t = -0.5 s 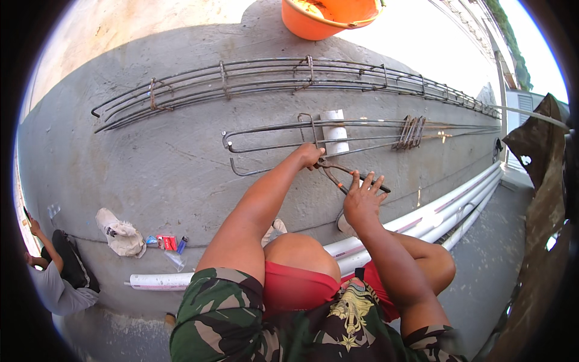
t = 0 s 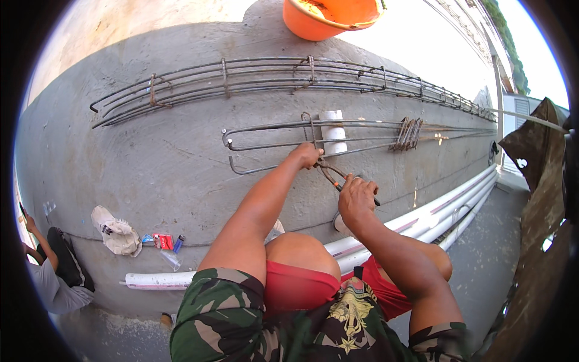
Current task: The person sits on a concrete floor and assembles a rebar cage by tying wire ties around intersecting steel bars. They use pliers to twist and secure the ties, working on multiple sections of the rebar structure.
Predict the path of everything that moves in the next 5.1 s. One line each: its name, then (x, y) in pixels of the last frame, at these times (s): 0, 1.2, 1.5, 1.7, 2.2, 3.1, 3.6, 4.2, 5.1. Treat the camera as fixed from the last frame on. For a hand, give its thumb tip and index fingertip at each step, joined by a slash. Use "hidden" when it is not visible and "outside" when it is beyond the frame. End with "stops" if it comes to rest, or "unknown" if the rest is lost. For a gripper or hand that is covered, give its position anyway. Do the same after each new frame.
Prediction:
metal pliers with orange and black handles: (340, 178) (334, 188) (341, 175) (341, 173) (331, 187) (338, 178) (335, 188) (340, 181) (343, 184)
left hand: (322, 149)/(312, 160) (321, 151)/(312, 159) (320, 150)/(311, 157) (321, 151)/(313, 157) (321, 153)/(313, 160) (322, 152)/(313, 155) (321, 152)/(313, 155) (340, 183)/(344, 180) (343, 189)/(354, 181)
right hand: (348, 190)/(352, 176) (334, 214)/(338, 213) (359, 185)/(358, 164) (362, 183)/(358, 167) (331, 203)/(334, 209) (353, 194)/(360, 184) (339, 193)/(334, 208) (343, 202)/(359, 191) (358, 197)/(363, 188)

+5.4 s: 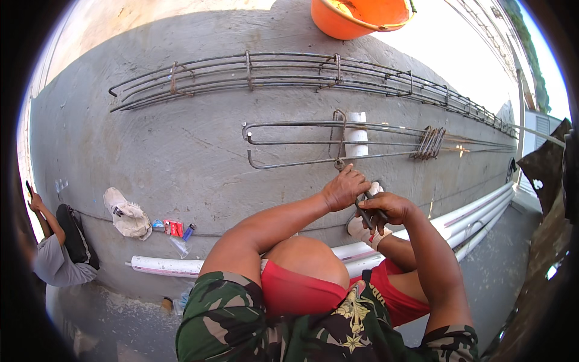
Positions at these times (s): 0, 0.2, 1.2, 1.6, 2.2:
metal pliers with orange and black handles: (359, 195) (359, 194) (334, 189) stops
left hand: (359, 193)/(368, 186) (356, 194)/(365, 192) (307, 189)/(307, 190) (282, 191)/(280, 187) (288, 204)/(288, 205)
right hand: (364, 208)/(363, 217) (361, 221)/(374, 214) (344, 216)/(345, 197) (296, 182)/(301, 177) (294, 202)/(293, 200)

